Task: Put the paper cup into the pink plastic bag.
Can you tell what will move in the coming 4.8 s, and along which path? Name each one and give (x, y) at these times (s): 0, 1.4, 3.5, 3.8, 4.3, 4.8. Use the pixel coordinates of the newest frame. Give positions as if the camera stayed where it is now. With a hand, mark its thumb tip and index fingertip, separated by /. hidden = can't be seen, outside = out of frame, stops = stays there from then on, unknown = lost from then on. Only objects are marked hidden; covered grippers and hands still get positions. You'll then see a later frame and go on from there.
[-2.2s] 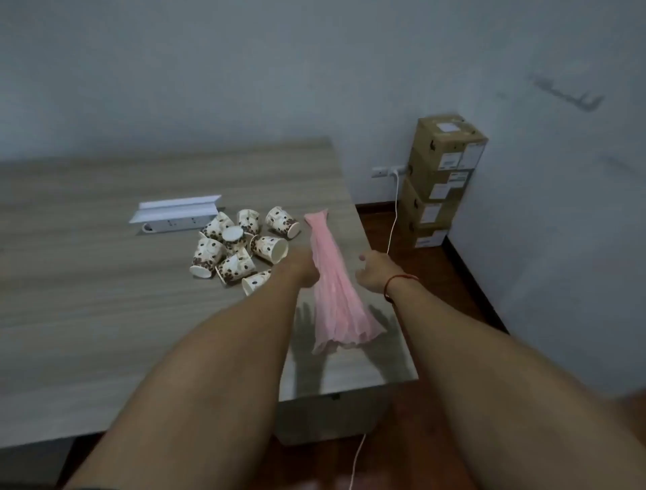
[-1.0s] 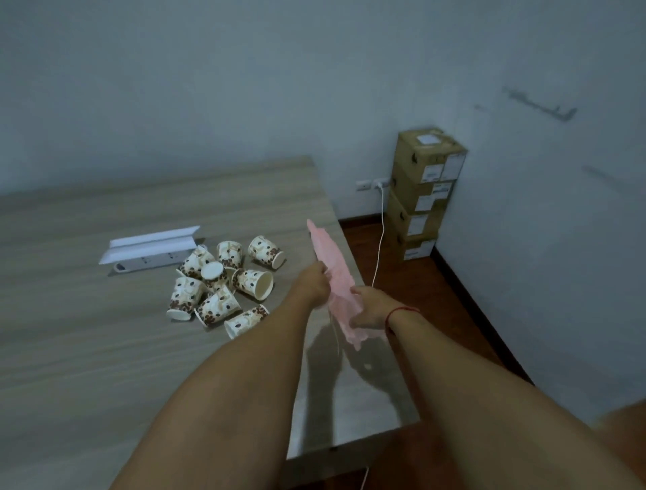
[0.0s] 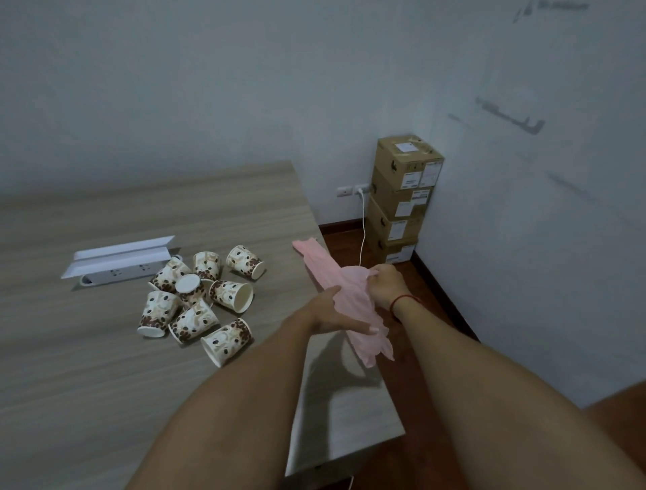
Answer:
pink plastic bag: (350, 298) (349, 303) (320, 244) (304, 241) (288, 245) (292, 245)
patterned paper cup: (246, 263) (246, 263) (246, 263) (246, 263) (252, 265) (246, 235)
left hand: (376, 328)/(340, 285) (263, 273)/(264, 266) (284, 249)/(286, 255) (279, 221)/(280, 243) (240, 251)/(237, 251) (239, 220)/(232, 225)
right hand: (374, 276)/(365, 286) (409, 265)/(414, 278) (355, 197)/(354, 213) (338, 201)/(333, 217) (325, 210)/(320, 228) (328, 206)/(330, 221)

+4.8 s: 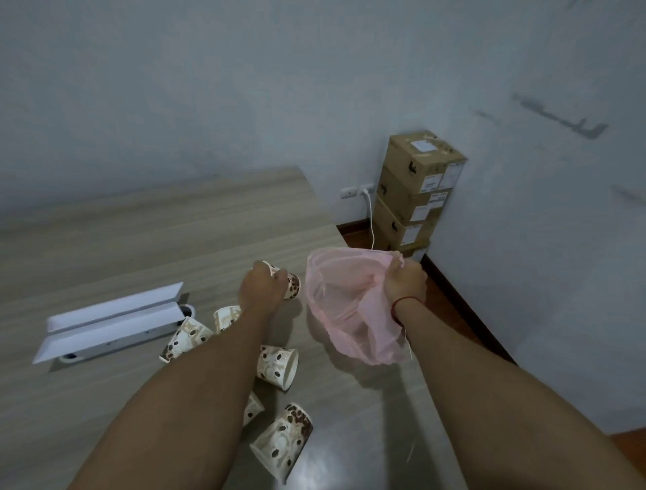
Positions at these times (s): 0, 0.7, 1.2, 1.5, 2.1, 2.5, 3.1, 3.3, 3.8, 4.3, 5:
pink plastic bag: (355, 303) (377, 337) (352, 334) (348, 340) (360, 350) (370, 349) (356, 372) (362, 381) (378, 389) (372, 382) (350, 392)
patterned paper cup: (283, 282) (372, 303) (350, 341) (344, 343) (351, 351) (377, 326) hidden hidden hidden hidden hidden
patterned paper cup: (277, 366) (277, 366) (277, 366) (272, 369) (319, 306) (358, 358) (363, 371) (366, 375) (379, 387) (370, 390) (359, 394)
patterned paper cup: (283, 441) (283, 441) (283, 441) (283, 441) (283, 441) (283, 441) (283, 441) (296, 434) (291, 386) (371, 358) hidden
left hand: (279, 270)/(269, 276) (371, 306)/(372, 308) (290, 314)/(285, 317) (291, 364)/(278, 349) (294, 294)/(298, 301) (357, 319)/(358, 324) (303, 392)/(290, 394) (312, 448)/(284, 417) (324, 407)/(273, 386) (391, 356)/(365, 360) (267, 407)/(254, 381)
right hand: (401, 251)/(396, 265) (402, 249)/(392, 266) (373, 255)/(367, 268) (360, 273)/(357, 290) (381, 256)/(373, 278) (402, 257)/(394, 280) (392, 297)/(382, 313) (391, 317)/(382, 331) (414, 321)/(405, 331) (414, 304)/(399, 318) (368, 314)/(362, 329)

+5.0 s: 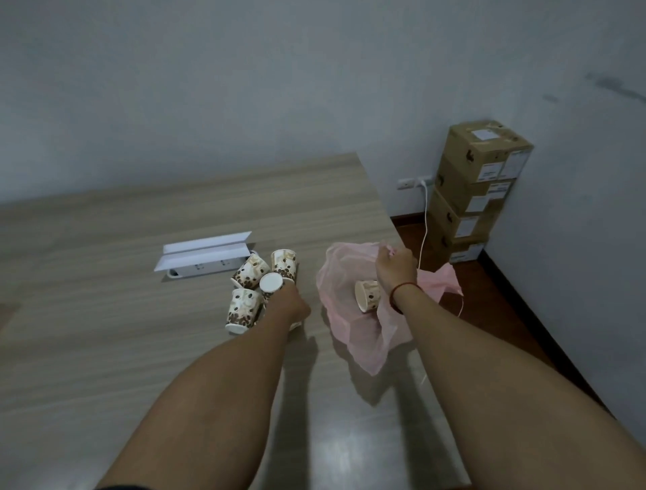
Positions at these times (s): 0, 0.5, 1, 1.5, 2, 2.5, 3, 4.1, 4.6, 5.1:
pink plastic bag: (365, 303) (361, 302) (372, 299) (376, 288) (359, 295) (353, 296) (357, 294) (384, 286) (359, 294) (355, 280)
patterned paper cup: (368, 295) (354, 288) (364, 290) (360, 291) (357, 291) (347, 284) (348, 283) hidden hidden hidden
patterned paper cup: (287, 317) (271, 315) (326, 250) (378, 288) hidden hidden hidden hidden hidden hidden
patterned paper cup: (272, 286) (272, 286) (272, 286) (272, 286) (272, 286) (277, 298) (290, 298) (377, 297) hidden hidden
left hand: (303, 309)/(296, 294) (291, 323)/(289, 306) (336, 262)/(318, 262) (392, 288)/(384, 294) (307, 268)/(303, 273) (291, 293)/(278, 283) (295, 287)/(269, 273) (379, 276)/(374, 279) (298, 266)/(298, 273) (294, 261)/(290, 248)
right hand: (385, 242)/(380, 259) (370, 253)/(367, 266) (394, 229)/(388, 243) (407, 231)/(398, 246) (377, 231)/(372, 244) (364, 239)/(361, 252) (375, 242)/(370, 256) (429, 226)/(421, 243) (366, 233)/(363, 246) (374, 233)/(370, 243)

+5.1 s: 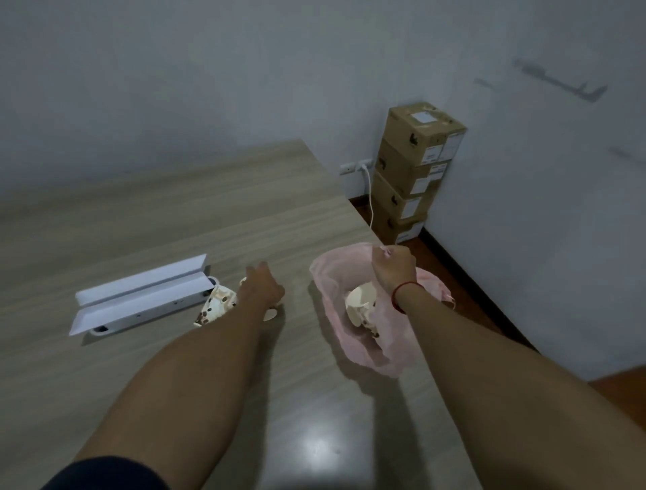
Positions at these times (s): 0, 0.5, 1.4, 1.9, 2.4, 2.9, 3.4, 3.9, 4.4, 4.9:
pink plastic bag: (367, 307) (370, 309) (424, 337) (440, 336) (393, 326) (347, 310) (350, 310) (372, 333) (392, 339) (380, 337)
patterned paper cup: (262, 300) (274, 313) (441, 305) (414, 301) hidden hidden hidden hidden hidden hidden
patterned paper cup: (216, 306) (216, 306) (216, 306) (216, 306) (216, 306) (207, 311) (237, 292) (337, 287) (370, 290) (368, 292)
left hand: (278, 289)/(266, 271) (279, 301)/(269, 290) (438, 293)/(439, 295) (393, 298)/(381, 296) (313, 278)/(303, 283) (237, 305)/(234, 290) (248, 293)/(226, 282) (335, 258)/(317, 284) (364, 273)/(356, 293) (308, 306)/(295, 313)
right hand: (381, 249)/(378, 261) (393, 250)/(387, 265) (457, 248)/(445, 257) (461, 247)/(457, 271) (387, 235)/(379, 248) (327, 243)/(323, 255) (328, 242)/(325, 256) (373, 240)/(366, 251) (396, 249)/(388, 268) (374, 259)/(366, 279)

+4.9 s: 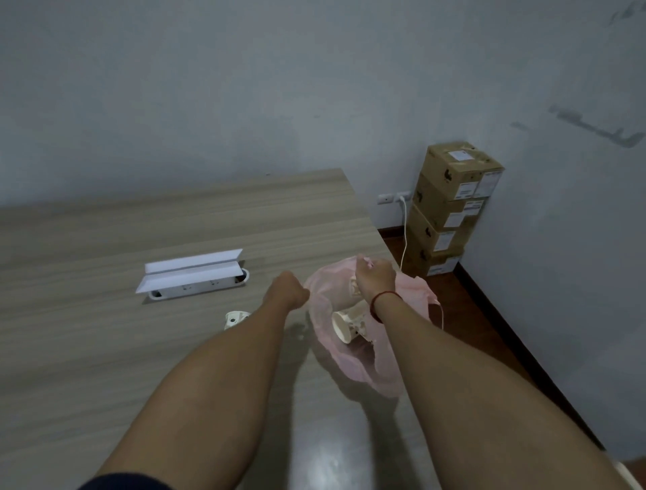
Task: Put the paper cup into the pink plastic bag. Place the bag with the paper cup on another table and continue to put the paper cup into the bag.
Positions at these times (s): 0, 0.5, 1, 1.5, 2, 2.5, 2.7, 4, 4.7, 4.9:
pink plastic bag: (358, 323) (341, 321) (344, 321) (353, 326) (364, 324) (364, 326) (361, 326) outside hidden hidden
patterned paper cup: (355, 286) (329, 293) (331, 292) (353, 290) (359, 293) (366, 296) (364, 295) hidden hidden hidden
patterned paper cup: (236, 320) (236, 320) (256, 322) (318, 290) (362, 310) (372, 343) (369, 341) hidden hidden hidden
left hand: (307, 293)/(297, 299) (254, 324)/(238, 299) (268, 315)/(251, 312) (312, 265)/(304, 291) (365, 285)/(366, 306) (320, 328)/(289, 324) (318, 346)/(309, 343) outside unknown
right hand: (361, 257)/(354, 273) (332, 265)/(331, 278) (341, 263)/(338, 276) (370, 253)/(369, 261) (385, 250)/(376, 261) (386, 256)/(379, 265) (387, 254)/(379, 266) outside unknown

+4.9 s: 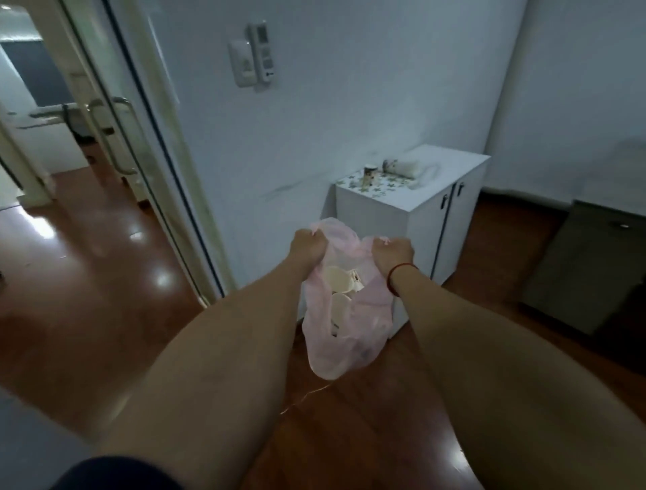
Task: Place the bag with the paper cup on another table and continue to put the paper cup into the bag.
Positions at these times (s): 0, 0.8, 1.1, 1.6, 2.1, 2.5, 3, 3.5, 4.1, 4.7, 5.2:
pink plastic bag: (345, 301) (567, 228) (627, 227) outside outside outside outside outside outside outside outside
left hand: (316, 233)/(317, 245) (565, 177)/(562, 186) (629, 175)/(625, 186) outside outside outside outside outside outside outside outside
right hand: (378, 240)/(375, 248) (627, 193)/(615, 199) outside outside outside outside outside outside outside outside outside

